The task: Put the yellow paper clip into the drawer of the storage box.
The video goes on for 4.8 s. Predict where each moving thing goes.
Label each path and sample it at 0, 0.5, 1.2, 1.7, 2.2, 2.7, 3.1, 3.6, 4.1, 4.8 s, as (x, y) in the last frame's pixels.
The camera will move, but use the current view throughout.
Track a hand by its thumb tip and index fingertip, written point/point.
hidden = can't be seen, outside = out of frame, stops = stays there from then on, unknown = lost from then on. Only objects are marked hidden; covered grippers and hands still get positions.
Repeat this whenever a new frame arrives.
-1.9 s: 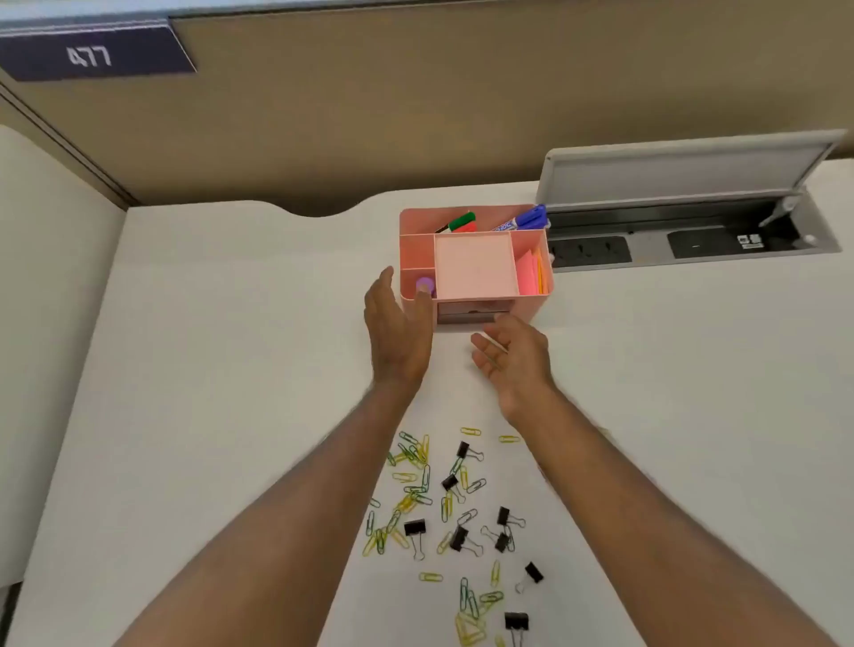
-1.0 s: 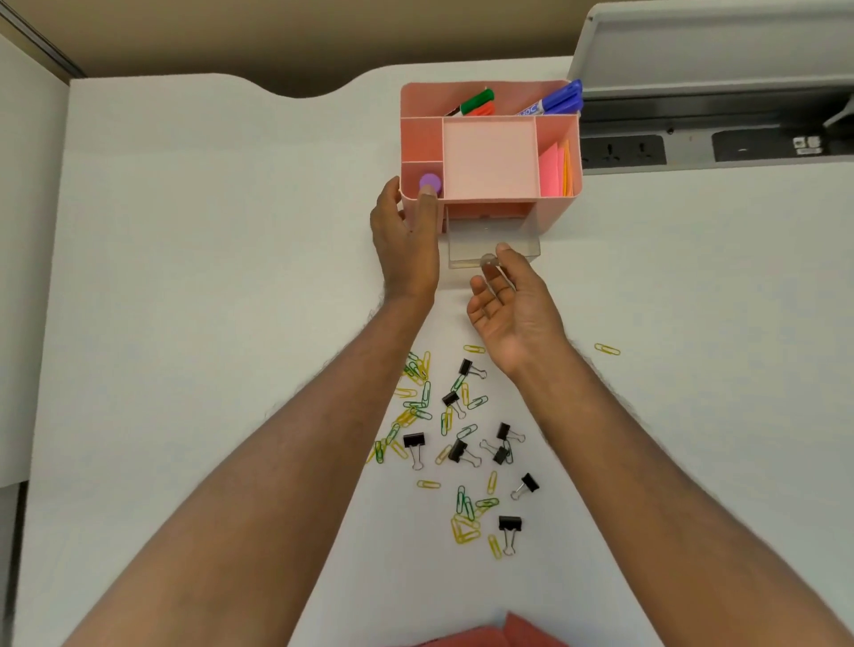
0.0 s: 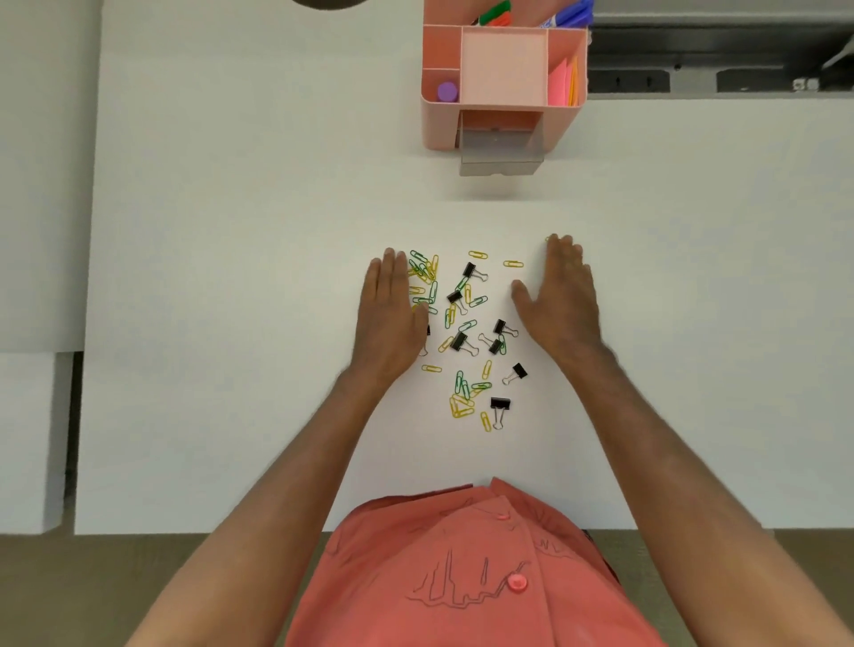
yellow paper clip: (512, 264) (507, 275) (499, 289) (502, 300) (531, 194) (514, 168) (501, 148) (501, 148) (501, 148) hidden
bunch of green and yellow paper clips: (420, 267) (428, 264) (433, 257) (457, 205) (479, 157) stops
small bunch of yellow paper clips: hidden hidden hidden hidden (440, 257) (440, 257) (434, 268) (426, 280) (444, 257) (513, 144)
bunch of green and yellow paper clips: hidden hidden hidden hidden (390, 331) (390, 331) (386, 308) (392, 310) (400, 306) (402, 288)
left hand: (413, 303)/(396, 255) (416, 269)/(424, 260) (436, 242)/(438, 235) (488, 133)/(503, 130) (389, 244)/(400, 230) (379, 333)/(386, 290) (380, 310)/(383, 297) (392, 313)/(391, 300) (387, 311)/(390, 309) (400, 274)/(409, 270)
right hand: (518, 284)/(556, 239) (506, 275)/(496, 254) (514, 296)/(506, 285) (519, 300)/(508, 295) (535, 195)/(524, 185) (493, 168)/(484, 161) (420, 291)/(432, 247) (442, 278)/(438, 281) (452, 265)/(450, 261) (531, 132)/(518, 125)

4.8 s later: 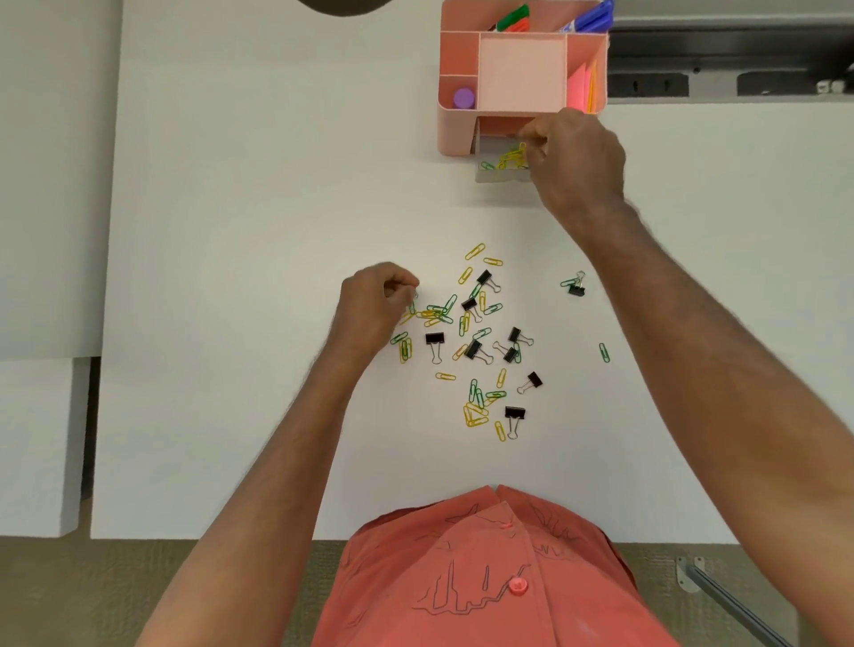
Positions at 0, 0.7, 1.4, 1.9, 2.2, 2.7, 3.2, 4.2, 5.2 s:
bunch of green and yellow paper clips: (411, 299) (508, 146) hidden hidden hidden hidden hidden hidden hidden
pinch of yellow paper clips: (492, 261) (492, 261) (453, 280) (453, 289) (462, 286) (535, 183) (516, 146) hidden hidden
bunch of yellow and green paper clips: (431, 315) (431, 315) (426, 310) (422, 304) (420, 300) (515, 144) hidden hidden hidden
bunch of yellow and green paper clips: (404, 348) (404, 348) (404, 348) (404, 348) (404, 348) (404, 348) (404, 348) (413, 336) (510, 149)
bunch of yellow and green paper clips: hidden hidden hidden hidden (449, 310) (449, 310) (449, 310) (449, 294) (506, 273)
left hand: (408, 284)/(418, 281) (470, 160)/(478, 154) (419, 314)/(414, 300) (409, 310)/(416, 309) (410, 300)/(421, 293) (502, 126)/(515, 119) (437, 234)/(447, 218) (401, 341)/(408, 337) (486, 150)/(503, 146)
right hand: (540, 139)/(526, 131) (529, 258)/(520, 250) (480, 290)/(462, 278) (467, 284)/(465, 283) (472, 282)/(464, 283) (543, 191)/(533, 184) (530, 148)/(519, 137) (465, 300)/(464, 305) (514, 274)/(507, 269)

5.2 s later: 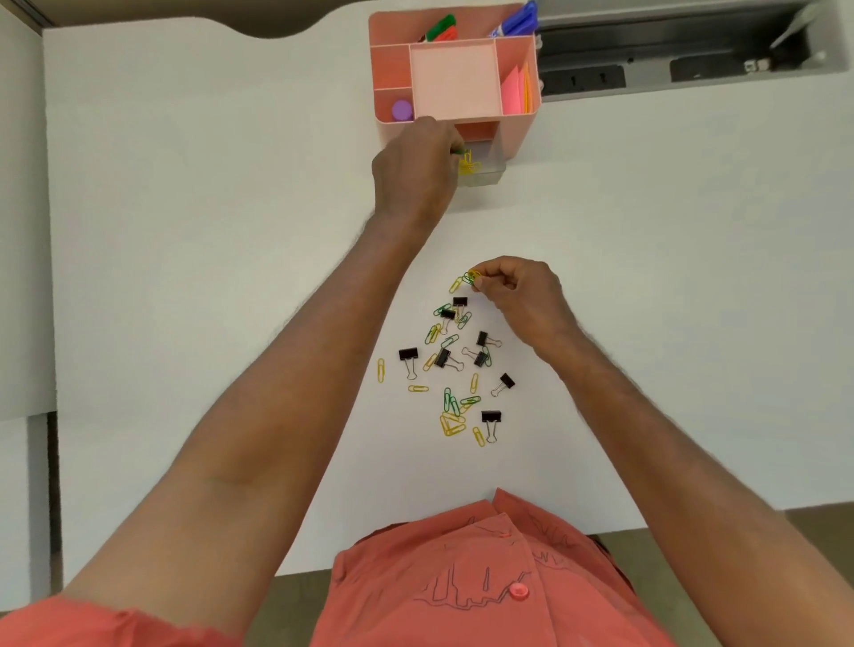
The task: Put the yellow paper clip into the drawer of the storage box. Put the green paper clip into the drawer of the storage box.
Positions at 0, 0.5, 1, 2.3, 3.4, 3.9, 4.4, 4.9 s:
bunch of yellow and green paper clips: (471, 277) (469, 144) (455, 156) hidden hidden hidden hidden hidden
bunch of yellow and green paper clips: (435, 330) (435, 330) hidden (427, 314) (413, 289) (458, 145) hidden hidden
pinch of green and yellow paper clips: (464, 320) (464, 320) (464, 320) (464, 320) (489, 233) (471, 144) hidden hidden
left hand: (439, 159)/(456, 153) (433, 263)/(437, 252) (437, 321)/(433, 297) (429, 321)/(429, 307) (409, 284)/(425, 283) (441, 137)/(451, 131) (461, 157)/(464, 154) (380, 362)/(365, 336)
right hand: (479, 278)/(472, 273) (482, 147)/(464, 132) (492, 171)/(474, 165) (484, 318)/(470, 307) (505, 234)/(487, 225) (498, 138)/(483, 141) (566, 276)/(550, 267) (579, 357)/(584, 337)

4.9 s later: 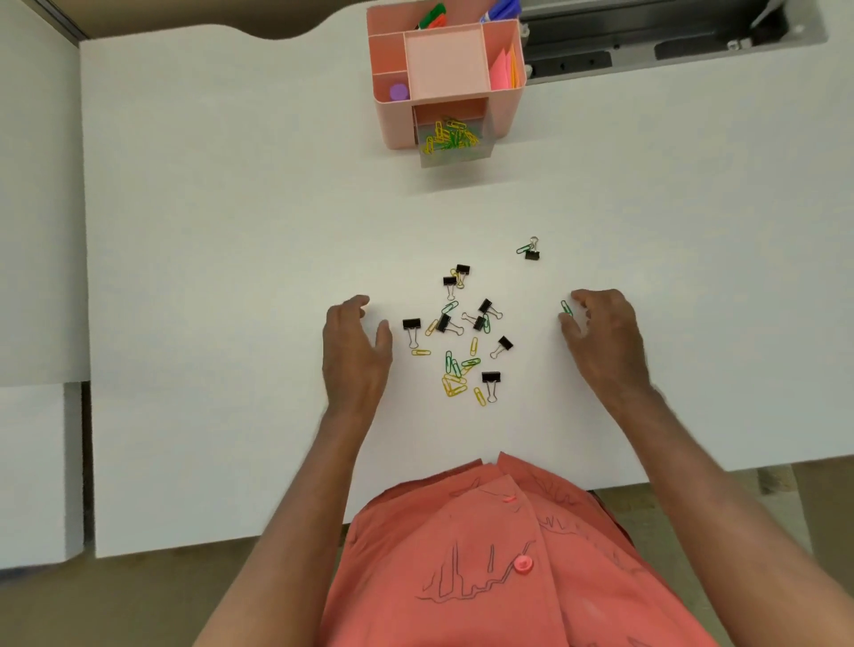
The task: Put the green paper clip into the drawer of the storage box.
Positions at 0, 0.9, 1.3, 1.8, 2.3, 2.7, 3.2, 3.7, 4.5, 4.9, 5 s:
green paper clip: (566, 308) hidden hidden hidden hidden (483, 305) (453, 112) hidden hidden hidden hidden
bunch of yellow paper clips: (454, 384) (454, 384) (454, 384) (454, 384) (454, 384) (454, 384) (454, 384) (454, 384) (454, 384) (459, 369) (462, 367)
left hand: (383, 325)/(368, 301) (408, 364)/(416, 359) (413, 362)/(420, 354) (411, 362)/(419, 357) (417, 367)/(424, 359) (438, 353)/(443, 348) (422, 184)/(428, 176) (441, 120)/(451, 107) (454, 398)/(452, 345) (449, 372)/(451, 362) (448, 369)/(449, 367)
right hand: (572, 318)/(576, 299) (507, 346)/(498, 356) (471, 378)/(461, 345) (481, 364)/(473, 359) (493, 359)/(474, 352) (483, 309)/(482, 296) (470, 102)/(454, 102) (518, 175)/(503, 168) (471, 399)/(472, 338) (466, 386)/(466, 346) (467, 379)/(468, 351)

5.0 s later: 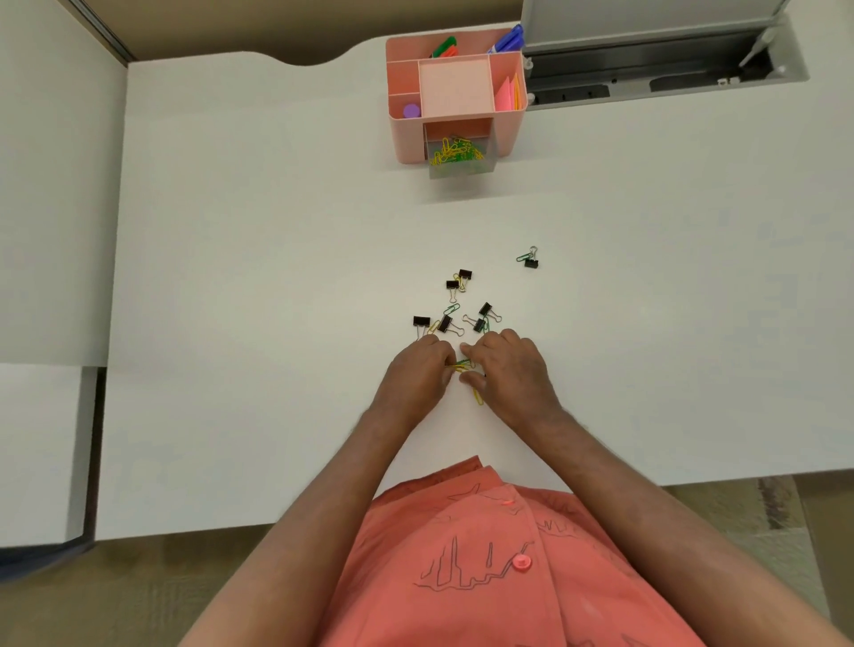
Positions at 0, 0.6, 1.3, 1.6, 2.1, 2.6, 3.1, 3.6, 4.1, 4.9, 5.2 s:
bunch of yellow paper clips: (462, 367) (458, 356) (477, 189) (460, 139) hidden hidden hidden hidden hidden hidden hidden
left hand: (448, 367)/(450, 366) (445, 360)/(448, 358) (443, 357)/(440, 344) (439, 351)/(444, 350) (448, 144)/(448, 145) (459, 155)/(459, 149) (421, 334)/(412, 321) (414, 340)/(419, 344) (435, 325)/(430, 311) (423, 315)/(426, 317) (435, 308)/(443, 303)
right hand: (466, 378)/(468, 351) (468, 355)/(470, 356) (486, 184)/(482, 182) (471, 128)/(472, 128) (502, 159)/(495, 158) (557, 252)/(553, 236) (533, 266)/(529, 260) (531, 280)/(532, 275) (495, 331)/(496, 326) (496, 336)/(500, 332) (498, 339)/(486, 333)

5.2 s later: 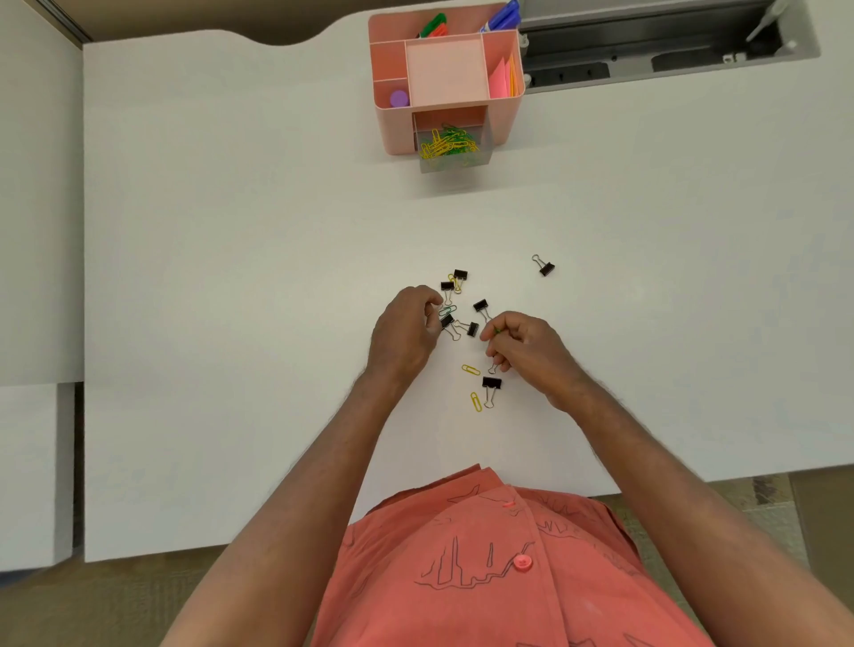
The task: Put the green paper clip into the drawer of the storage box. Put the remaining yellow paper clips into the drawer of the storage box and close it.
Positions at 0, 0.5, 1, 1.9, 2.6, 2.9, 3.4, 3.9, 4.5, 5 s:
black binder clip: (460, 276) (460, 276) (460, 276) (460, 276) (460, 276) (475, 281) hidden hidden (493, 291) (493, 291)
yellow paper clip: hidden hidden hidden (452, 279) (452, 279) (452, 279) (447, 281) (449, 282) (478, 321) (506, 359)
yellow paper clip: (470, 370) (467, 368) (505, 306) hidden hidden hidden hidden hidden hidden hidden
left hand: (430, 312)/(437, 307) (436, 309)/(440, 313) (434, 315)/(440, 315) (431, 124)/(442, 118) (434, 312)/(430, 299) (422, 352)/(405, 335) (405, 354)/(411, 346) (402, 361)/(408, 371) (444, 339)/(443, 346) (465, 363)/(469, 363)
right hand: (497, 345)/(484, 339) (471, 365)/(474, 361) (489, 320)/(489, 311) (516, 170)/(499, 165) (471, 287)/(454, 263) (490, 286)/(474, 278) (462, 281)/(456, 273) (456, 282)/(457, 277) (471, 328)/(465, 332) (501, 349)/(492, 353)

